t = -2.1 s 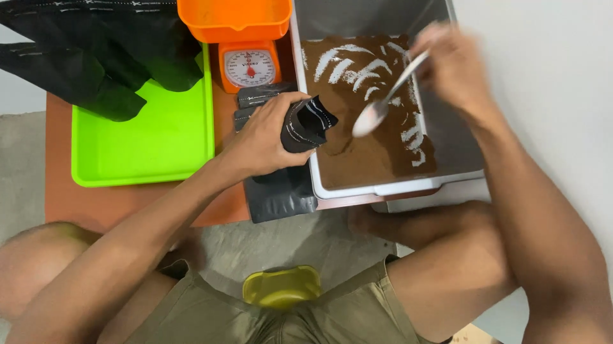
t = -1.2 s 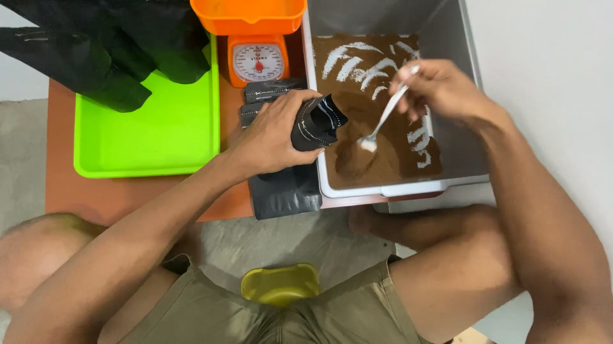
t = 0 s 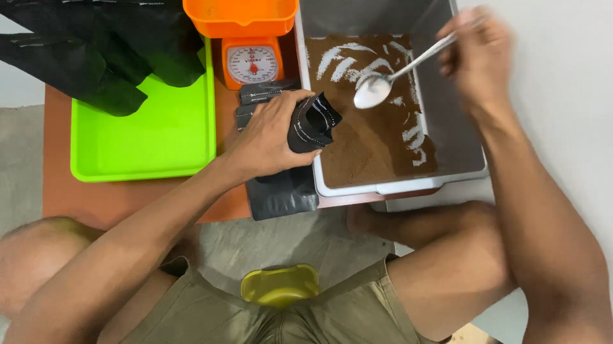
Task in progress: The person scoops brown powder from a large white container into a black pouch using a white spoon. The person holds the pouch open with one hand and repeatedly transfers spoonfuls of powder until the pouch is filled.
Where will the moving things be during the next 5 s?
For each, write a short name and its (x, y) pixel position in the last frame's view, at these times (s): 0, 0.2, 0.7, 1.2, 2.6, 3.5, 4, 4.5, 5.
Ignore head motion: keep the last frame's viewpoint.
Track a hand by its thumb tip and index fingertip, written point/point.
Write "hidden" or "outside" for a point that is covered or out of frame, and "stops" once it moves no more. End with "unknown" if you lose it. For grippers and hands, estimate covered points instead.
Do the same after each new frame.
metal spoon: (414, 64) (366, 107) (366, 107) (371, 110) (322, 143) (392, 99) (388, 122) (363, 113) (412, 80)
right hand: (455, 18)/(442, 38) (376, 93)/(369, 105) (391, 75)/(383, 95) (381, 75)/(375, 95) (326, 155)/(318, 150) (389, 84)/(391, 102) (377, 91)/(381, 110) (372, 89)/(366, 106) (452, 16)/(435, 49)

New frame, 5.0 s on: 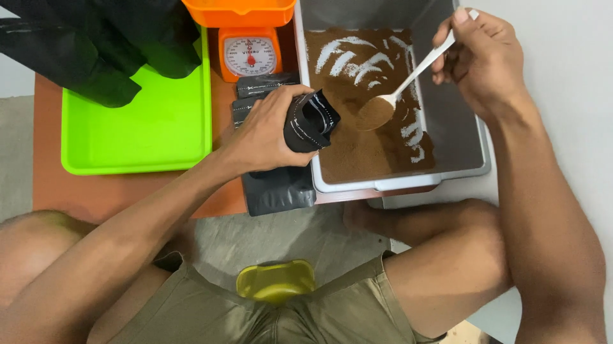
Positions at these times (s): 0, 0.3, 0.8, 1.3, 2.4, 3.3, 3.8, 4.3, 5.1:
metal spoon: (414, 75) (339, 103) (338, 124) (406, 50) (362, 110) (349, 108) (328, 135) (415, 56) (391, 79)
left hand: (316, 154)/(313, 93) (317, 149)/(311, 88) (314, 154)/(317, 99) (315, 153)/(312, 93) (312, 156)/(313, 92) (319, 153)/(313, 97) (318, 155)/(317, 101) stops
right hand: (456, 9)/(438, 43) (364, 97)/(350, 102) (348, 139)/(345, 131) outside/(456, 25) (369, 85)/(366, 104) (378, 103)/(368, 110) (343, 132)/(336, 138) (462, 6)/(441, 33) (414, 42)/(405, 62)

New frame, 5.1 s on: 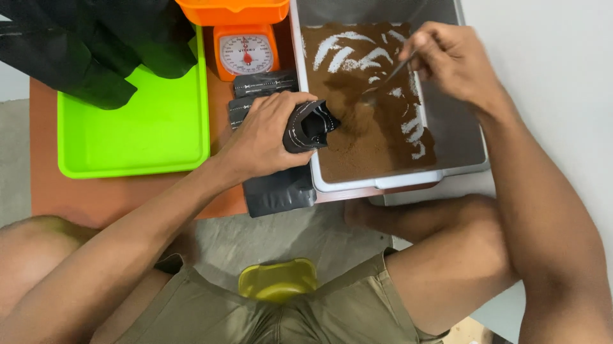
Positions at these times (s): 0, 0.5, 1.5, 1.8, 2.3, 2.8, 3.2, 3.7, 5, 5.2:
metal spoon: (391, 75) (407, 74) (357, 86) (345, 114) (330, 139) (394, 62) (376, 51) (382, 56) (390, 104) (403, 81)
right hand: (414, 37)/(404, 57) (427, 25)/(420, 54) (404, 39)/(402, 59) (364, 113)/(361, 121) (328, 152)/(323, 146) (422, 31)/(408, 50) (414, 17)/(397, 34) (418, 24)/(403, 42) (383, 75)/(385, 97) (412, 40)/(406, 65)

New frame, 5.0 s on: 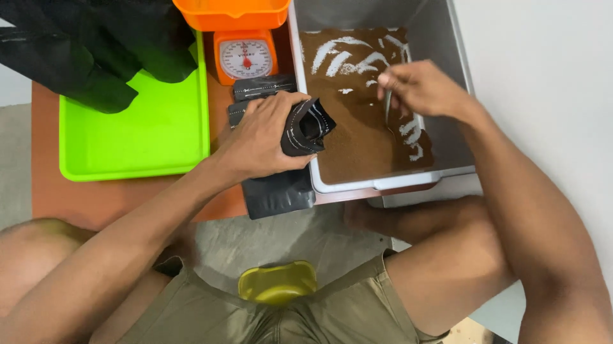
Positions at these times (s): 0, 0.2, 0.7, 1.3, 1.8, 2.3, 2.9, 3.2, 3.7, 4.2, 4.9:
metal spoon: (387, 107) (400, 84) (357, 109) (349, 89) (325, 136) (340, 112) (409, 65) (369, 103) (360, 109) (400, 73) (331, 120)
right hand: (380, 78)/(383, 100) (408, 45)/(403, 68) (367, 84)/(360, 99) (396, 49)/(391, 61) (331, 143)/(321, 137) (369, 108)/(353, 110) (453, 6)/(432, 39) (396, 76)/(390, 85) (373, 80)/(367, 96) (447, 10)/(435, 34) (359, 125)/(347, 130)

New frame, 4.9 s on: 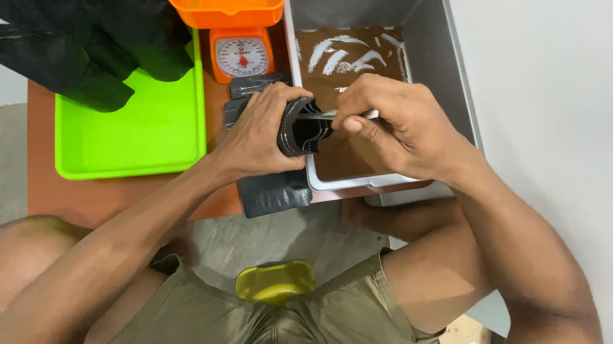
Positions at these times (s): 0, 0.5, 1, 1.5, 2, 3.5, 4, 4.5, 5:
black pouch: (301, 127) (291, 117) (279, 87) (259, 43) outside outside (261, 109) (294, 112) (305, 120)
metal spoon: (324, 116) (386, 77) (365, 102) (365, 102) (365, 102) (365, 102) (365, 102) (365, 102) (364, 78)
left hand: (306, 153)/(310, 99) (305, 145)/(298, 84) (301, 117)/(270, 47) (203, 11)/(201, 1) outside outside (252, 54)/(258, 56) (308, 153)/(292, 69) (316, 155)/(307, 86)
right hand: (350, 120)/(340, 125) (486, 17)/(472, 59) (389, 61)/(395, 57) outside outside unknown

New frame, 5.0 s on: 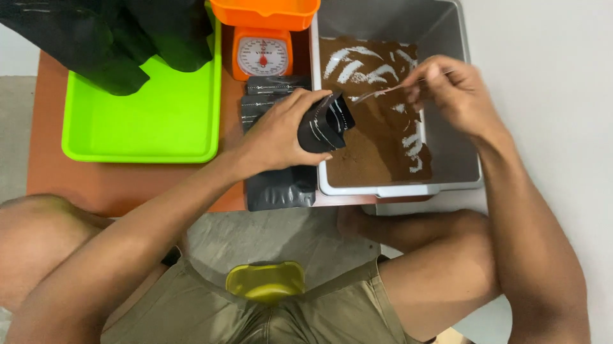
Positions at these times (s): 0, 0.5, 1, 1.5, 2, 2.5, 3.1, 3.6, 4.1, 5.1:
metal spoon: (385, 91) (412, 78) (413, 94) (360, 102) (353, 108) (434, 72) (406, 84) (415, 101) (398, 91) (357, 110)
right hand: (417, 75)/(403, 93) (449, 48)/(429, 67) (450, 47)/(432, 73) (399, 95)/(382, 104) (381, 95)/(360, 103) (502, 29)/(469, 53) (428, 59)/(416, 74) (417, 77)/(412, 97) (426, 63)/(414, 79) (384, 113)/(373, 111)

